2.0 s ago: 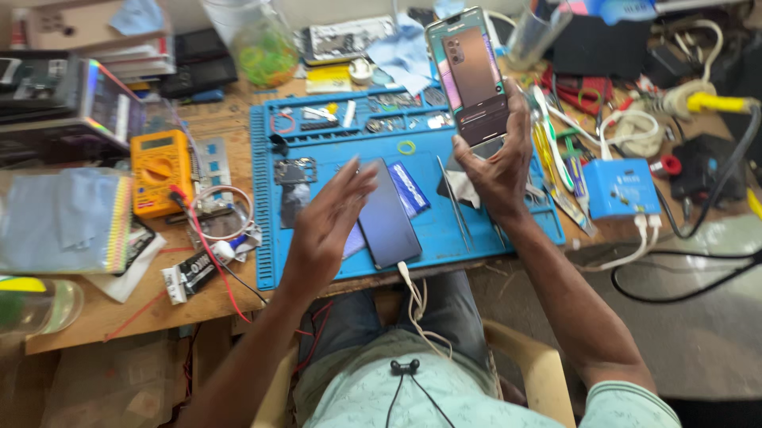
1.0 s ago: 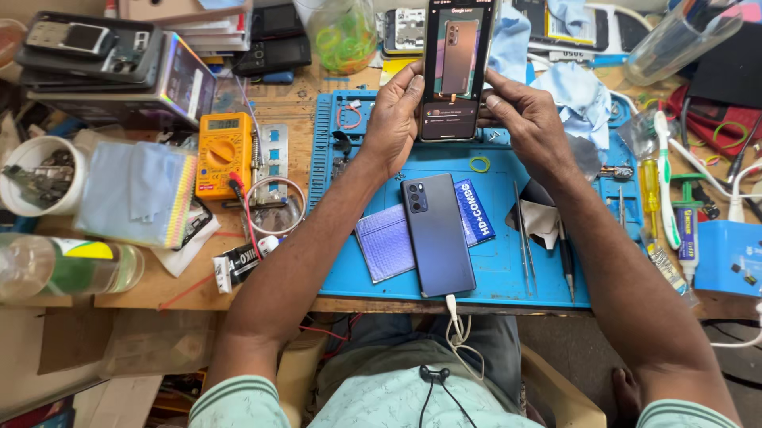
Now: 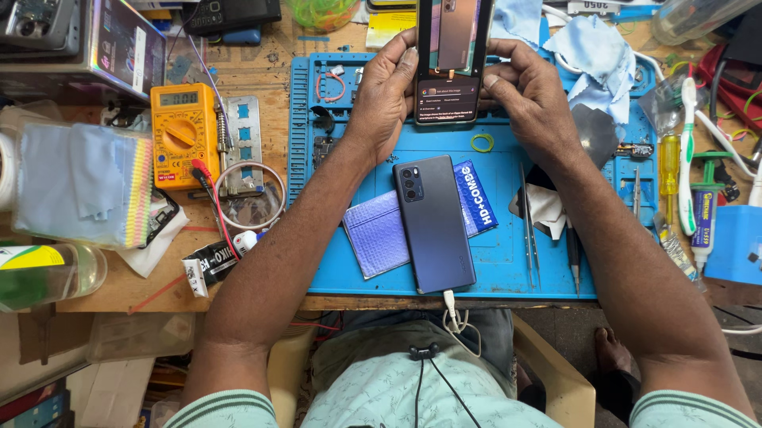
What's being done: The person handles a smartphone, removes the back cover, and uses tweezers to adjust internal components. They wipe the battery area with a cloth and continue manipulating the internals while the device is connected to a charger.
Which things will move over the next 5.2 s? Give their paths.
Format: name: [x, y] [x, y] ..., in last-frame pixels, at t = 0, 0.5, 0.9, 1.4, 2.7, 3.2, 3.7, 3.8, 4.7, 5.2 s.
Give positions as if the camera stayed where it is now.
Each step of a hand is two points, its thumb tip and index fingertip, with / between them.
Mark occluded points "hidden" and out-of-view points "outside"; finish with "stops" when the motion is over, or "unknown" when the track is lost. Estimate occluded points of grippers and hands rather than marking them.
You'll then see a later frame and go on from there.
smartphone with lit colourful screen: [451, 53] [450, 53] [450, 50] [452, 44] outside [143, 144] [171, 145] stops
dark blue smartphone with black screen: [435, 225] [435, 225] [435, 225] [435, 225] [435, 225] [435, 225] [435, 225] [435, 225] [480, 198] [448, 207]
white multi-head charging cable: [455, 323] [455, 323] [455, 323] [455, 323] [455, 323] [455, 323] [455, 323] [455, 323] [493, 333] [444, 323]
left hand: [412, 52]/[432, 31] [412, 52]/[432, 30] [412, 52]/[432, 31] [413, 46]/[436, 27] outside [93, 132]/[125, 122] [138, 164]/[126, 149] [140, 168]/[128, 149] [413, 271]/[405, 206] [427, 232]/[441, 212]
right hand: [490, 78]/[481, 48] [485, 82]/[480, 48] [472, 98]/[479, 51] [486, 74]/[481, 48] [498, 92]/[526, 14] [488, 110]/[511, 39] [498, 116]/[512, 100] [484, 157]/[498, 142] [486, 252]/[488, 222] [472, 270]/[496, 232]

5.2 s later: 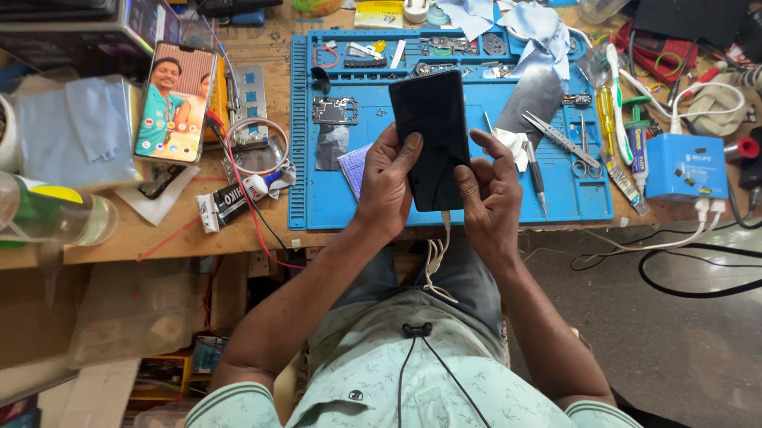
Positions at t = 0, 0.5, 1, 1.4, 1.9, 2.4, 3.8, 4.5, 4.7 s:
dark blue smartphone with black screen: [432, 140] [434, 153] [427, 159] [423, 161] [443, 186] [525, 245] [596, 247] [584, 248] [584, 249]
white multi-head charging cable: [436, 256] [433, 263] [435, 270] [435, 273] [445, 301] [494, 347] [544, 348] stops
left hand: [417, 136]/[427, 119] [408, 139]/[431, 129] [382, 136]/[450, 136] [384, 136]/[450, 127] [428, 172]/[487, 165] [537, 257]/[604, 253] [636, 260]/[693, 256] [618, 264]/[672, 254] [615, 263]/[671, 252]
right hand: [456, 170]/[472, 137] [459, 178]/[480, 142] [461, 190]/[480, 158] [453, 211]/[477, 169] [475, 251]/[483, 219] [541, 311]/[536, 295] [612, 314]/[602, 297] [603, 318]/[593, 302] [603, 318]/[593, 303]

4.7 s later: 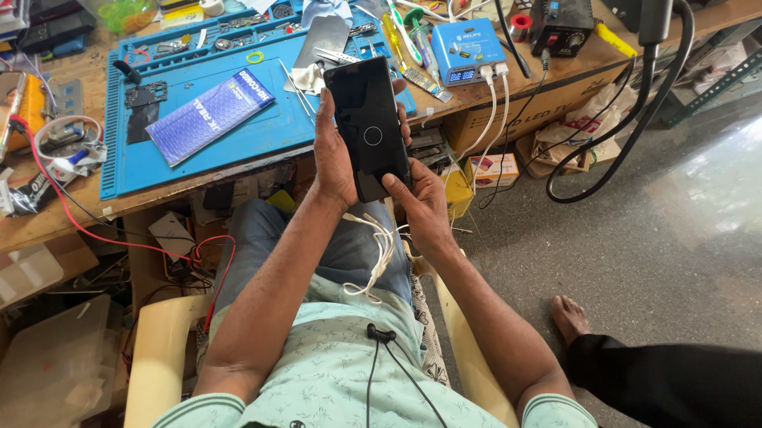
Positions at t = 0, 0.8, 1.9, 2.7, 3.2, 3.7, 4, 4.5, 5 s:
right hand: [386, 178]/[385, 172] [388, 175]/[387, 171] [385, 178]/[383, 173] [483, 141]/[466, 104] [383, 174]/[375, 169] stops

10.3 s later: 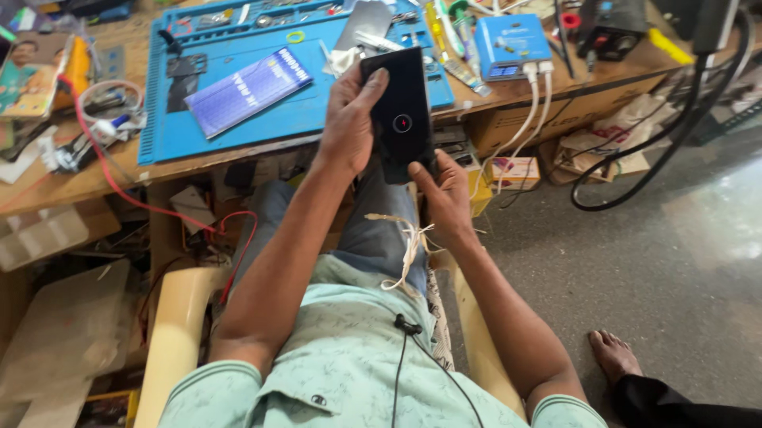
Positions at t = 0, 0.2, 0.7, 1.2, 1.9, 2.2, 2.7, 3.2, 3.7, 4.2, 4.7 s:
dark blue smartphone with black screen: [399, 115] [403, 119] [391, 125] [398, 123] [376, 135] [340, 140] [289, 71] [270, 79] [250, 61] [262, 66] [262, 66]
dark blue phone back cover: hidden hidden hidden hidden hidden [339, 140] [286, 71] [264, 76] [239, 54] [266, 69] [270, 68]
white multi-head charging cable: [412, 245] [411, 244] [417, 240] [410, 244] [396, 266] [369, 249] [344, 193] [316, 151] [286, 143] stops
left hand: [386, 66]/[396, 59] [388, 69]/[400, 64] [390, 80]/[393, 59] [385, 86]/[384, 66] [371, 137]/[361, 97] [320, 137]/[342, 112] [213, 109]/[195, 76] [228, 118]/[206, 67] [220, 83]/[209, 18] [250, 92]/[270, 51] [253, 96]/[273, 62]
right hand: [411, 166]/[408, 160] [408, 165]/[408, 155] [405, 170]/[408, 165] [408, 171]/[410, 161] [385, 193]/[392, 148] [387, 186]/[390, 157] [330, 100]/[325, 98] [297, 89]/[308, 66] [261, 102]/[276, 39] [266, 99]/[283, 63] [275, 100]/[283, 70]

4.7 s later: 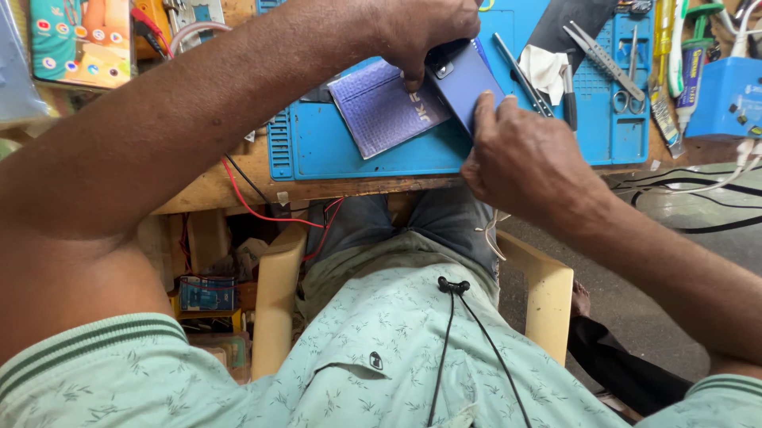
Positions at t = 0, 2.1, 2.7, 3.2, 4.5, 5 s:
dark blue smartphone with black screen: [474, 95] [474, 95] [528, 42] [470, 55] [455, 74] [457, 77]
dark blue phone back cover: [470, 86] outside stops
white multi-head charging cable: [492, 232] [492, 232] [530, 210] [452, 217] [452, 223] [450, 223]
left hand: [408, 87]/[448, 43] [359, 209]/[348, 169] [401, 186]/[400, 131] [420, 135]/[406, 63] unknown

